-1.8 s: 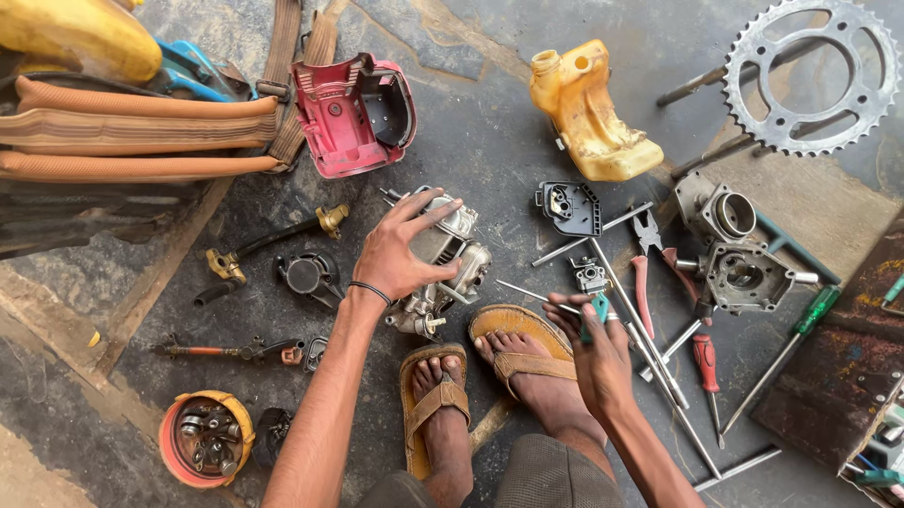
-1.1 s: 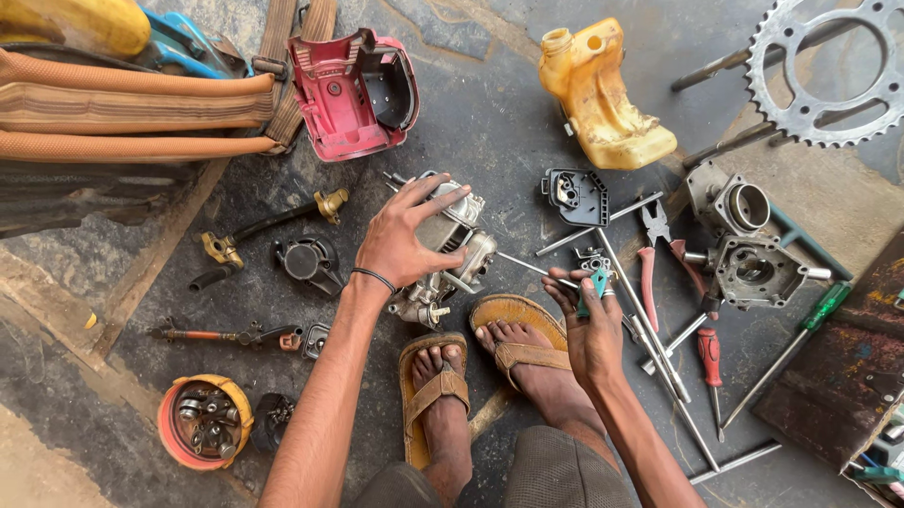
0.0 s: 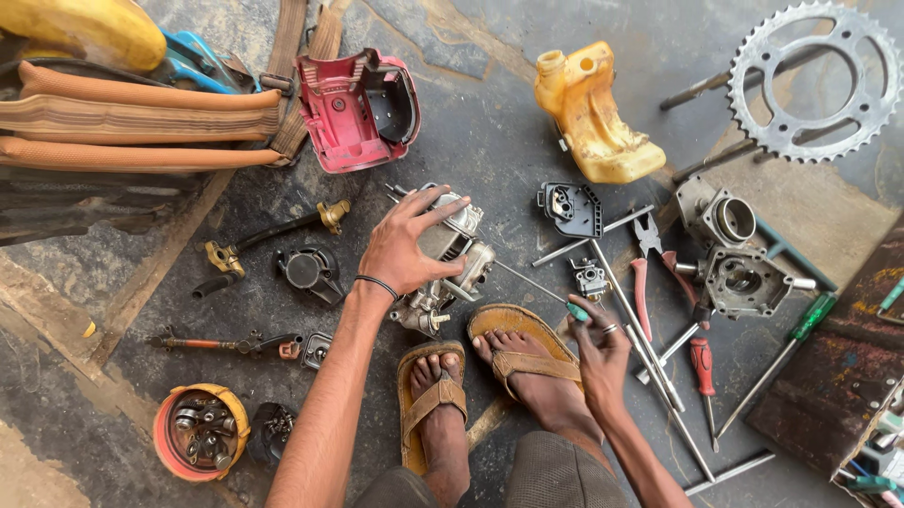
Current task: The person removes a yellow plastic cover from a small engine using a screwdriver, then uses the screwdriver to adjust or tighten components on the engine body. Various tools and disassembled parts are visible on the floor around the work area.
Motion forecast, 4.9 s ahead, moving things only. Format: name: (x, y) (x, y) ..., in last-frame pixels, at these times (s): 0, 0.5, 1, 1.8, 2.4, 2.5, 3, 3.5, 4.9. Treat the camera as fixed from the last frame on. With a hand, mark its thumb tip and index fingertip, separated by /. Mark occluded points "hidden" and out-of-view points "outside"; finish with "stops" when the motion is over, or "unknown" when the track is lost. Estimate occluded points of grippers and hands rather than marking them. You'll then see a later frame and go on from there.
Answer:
teal T-handle screwdriver: (551, 295) (549, 294) (547, 305) (553, 300) (549, 301) (548, 300) (550, 297) (550, 300) (556, 314)
left hand: (462, 262)/(467, 199) (464, 269)/(466, 204) (470, 279)/(467, 202) (473, 277)/(468, 200) (473, 277)/(468, 200) (472, 275)/(467, 200) (473, 273)/(468, 199) stops
right hand: (573, 323)/(574, 299) (586, 326)/(584, 311) (580, 333)/(579, 319) (596, 325)/(585, 321) (574, 332)/(578, 317) (576, 332)/(573, 324) (579, 324)/(574, 305) (584, 332)/(588, 316) (578, 331)/(595, 312)

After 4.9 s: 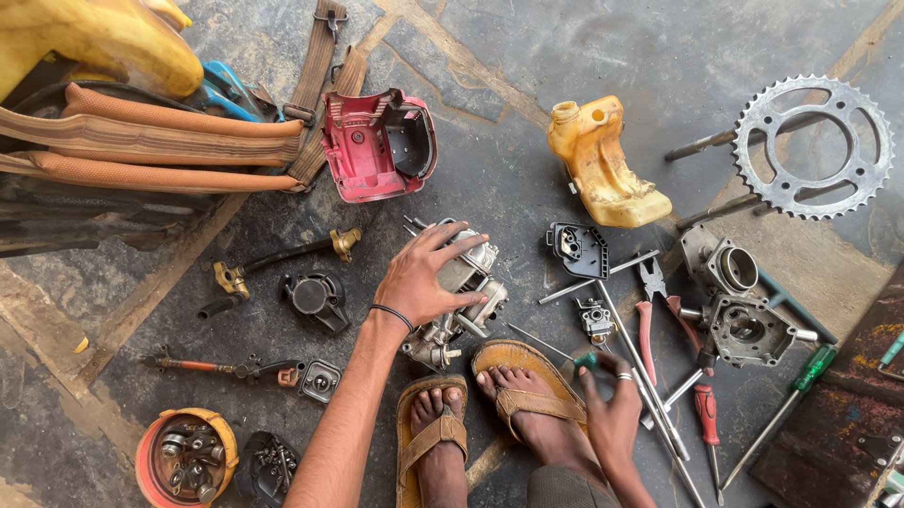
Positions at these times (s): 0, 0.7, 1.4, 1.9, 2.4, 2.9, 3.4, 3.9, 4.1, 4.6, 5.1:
right hand: (581, 371)/(598, 353) (508, 294)/(502, 310) (516, 296)/(511, 308) (513, 295)/(506, 313) (515, 304)/(510, 311) (515, 294)/(505, 316) (508, 306)/(514, 305) (512, 296)/(504, 312) (514, 299)/(510, 305) (501, 303)/(504, 310) (500, 306)/(509, 308)

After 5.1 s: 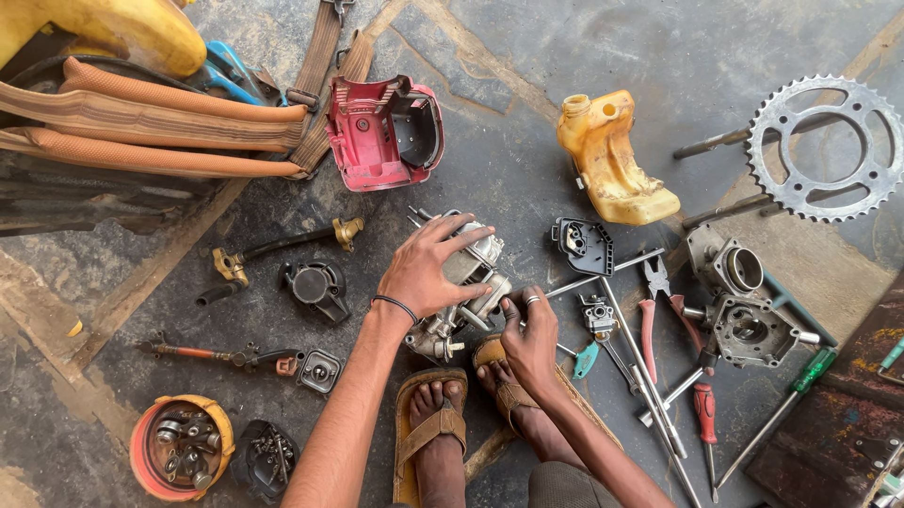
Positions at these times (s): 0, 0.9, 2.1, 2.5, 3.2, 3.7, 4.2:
left hand: (490, 293)/(491, 227) (489, 294)/(489, 227) (491, 295)/(490, 226) (500, 324)/(499, 228) (492, 317)/(497, 228) stops
right hand: (506, 300)/(515, 303) (506, 298)/(508, 308) (503, 301)/(507, 311) (503, 308)/(511, 309) (505, 304)/(511, 311) (512, 310)/(516, 311) (533, 333)/(537, 324)

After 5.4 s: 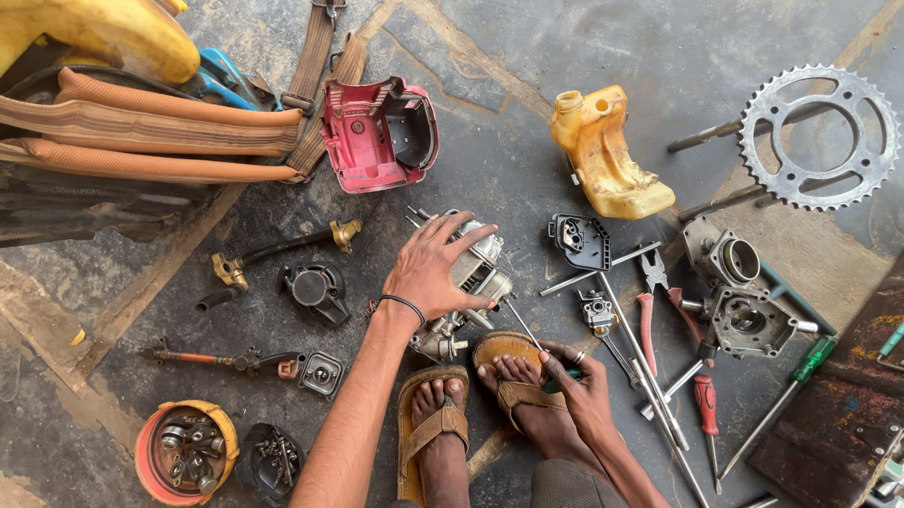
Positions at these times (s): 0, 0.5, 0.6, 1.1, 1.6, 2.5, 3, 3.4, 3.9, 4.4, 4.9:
teal T-handle screwdriver: (538, 346) (544, 343) (543, 343) (548, 331) (562, 341) (556, 336) (559, 338) stops
right hand: (542, 358)/(537, 344) (556, 346)/(548, 336) (551, 344)/(549, 330) (563, 340)/(564, 322) (574, 368)/(582, 359) (594, 367)/(585, 352) (584, 369)/(574, 347) (582, 372)/(584, 350) (584, 374)/(598, 346) (590, 377)/(605, 348) (594, 378)/(609, 352)

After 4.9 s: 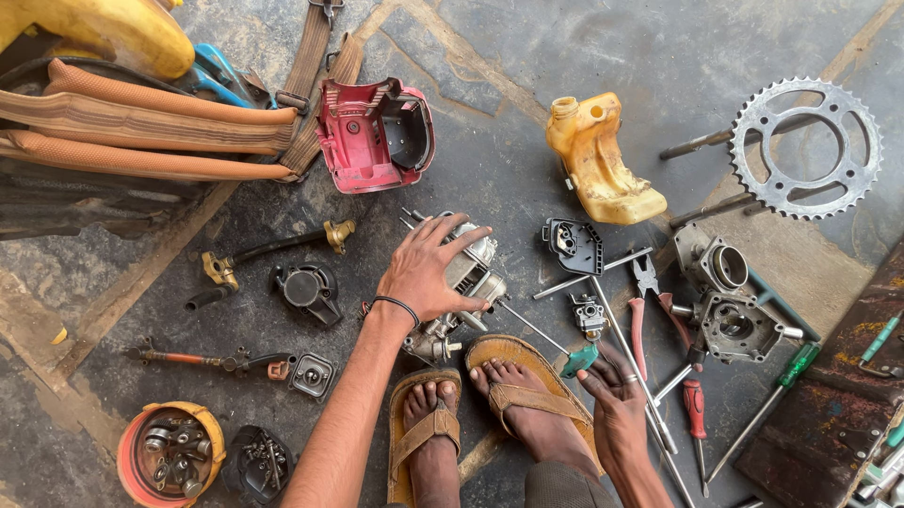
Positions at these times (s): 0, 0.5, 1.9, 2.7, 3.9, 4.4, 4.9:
teal T-handle screwdriver: (554, 343) (555, 345) (556, 345) (594, 358) (609, 373) stops
small silver metal engine cover: (490, 291) (490, 291) (490, 291) (524, 314) (525, 315) (521, 320) (519, 322)
left hand: (485, 315)/(488, 229) (486, 314)/(489, 228) (484, 313)/(488, 230) (477, 297)/(487, 227) stops
right hand: (585, 382)/(599, 355) (587, 376)/(596, 356) (578, 381)/(588, 355) (605, 399)/(622, 385) (523, 331)/(546, 303) (521, 335)/(531, 297) (516, 338)/(528, 298)

